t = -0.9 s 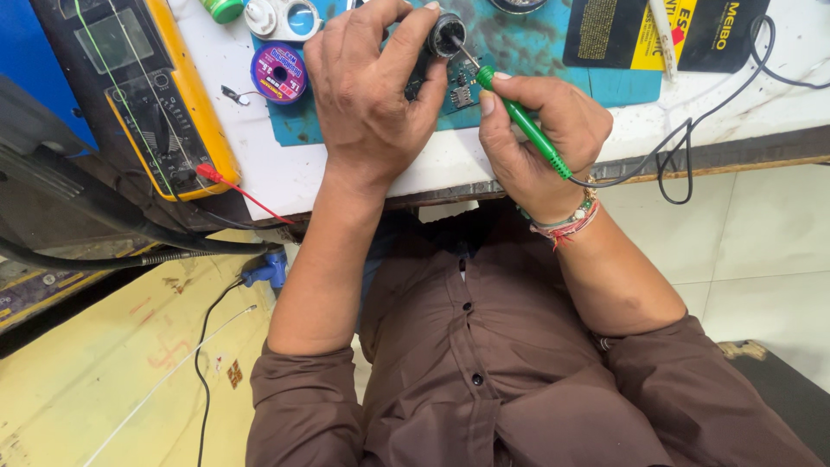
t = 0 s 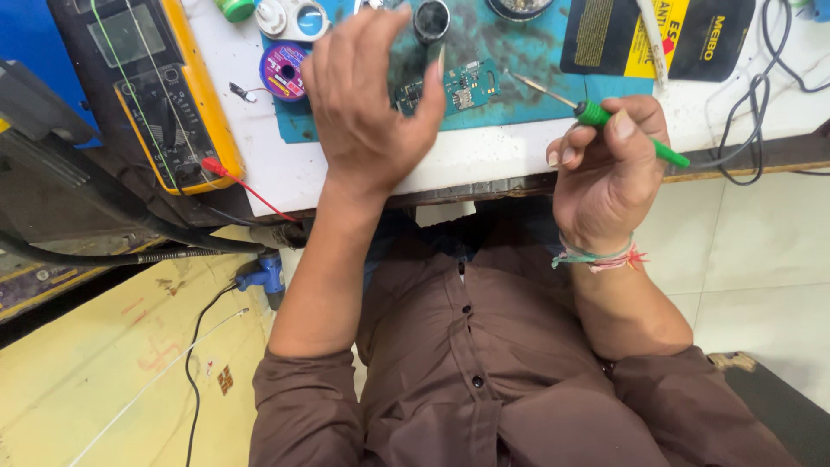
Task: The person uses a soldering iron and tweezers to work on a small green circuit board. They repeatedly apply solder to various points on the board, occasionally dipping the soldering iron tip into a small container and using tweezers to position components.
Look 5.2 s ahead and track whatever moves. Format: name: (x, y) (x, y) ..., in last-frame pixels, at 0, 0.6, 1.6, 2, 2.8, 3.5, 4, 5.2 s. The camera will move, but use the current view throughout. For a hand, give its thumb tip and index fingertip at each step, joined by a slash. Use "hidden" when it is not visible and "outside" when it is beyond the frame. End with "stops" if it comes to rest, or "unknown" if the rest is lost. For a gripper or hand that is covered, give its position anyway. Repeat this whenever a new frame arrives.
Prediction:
green soldering iron: (607, 119) (533, 170) stops
left hand: (431, 74)/(408, 21) (451, 132)/(455, 105) stops
right hand: (627, 120)/(614, 114) (522, 162)/(534, 156) stops

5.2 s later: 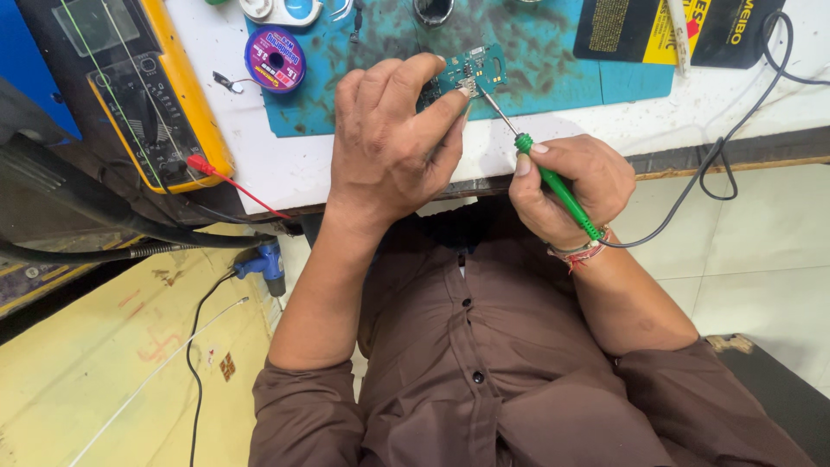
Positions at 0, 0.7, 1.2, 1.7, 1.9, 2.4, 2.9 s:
green soldering iron: (538, 161) (571, 146) (573, 142) (583, 134) (576, 136) (581, 123) (525, 93)
small green circuit board: (458, 75) (470, 92) (480, 126) (485, 117) (483, 92) stops
small dark round container: (432, 9) (432, 9) (432, 9) (432, 9) (432, 9) (453, 12) (459, 14)
left hand: (454, 120)/(461, 91) (460, 123)/(446, 72) (481, 163)/(467, 106) (461, 149)/(451, 80) (462, 116)/(428, 70) (448, 39)/outside (449, 41)/outside
right hand: (526, 155)/(537, 150) (551, 144)/(563, 130) (549, 147)/(562, 120) (565, 154)/(570, 118) (565, 158)/(568, 120) (564, 134)/(582, 112) (499, 79)/(515, 60)

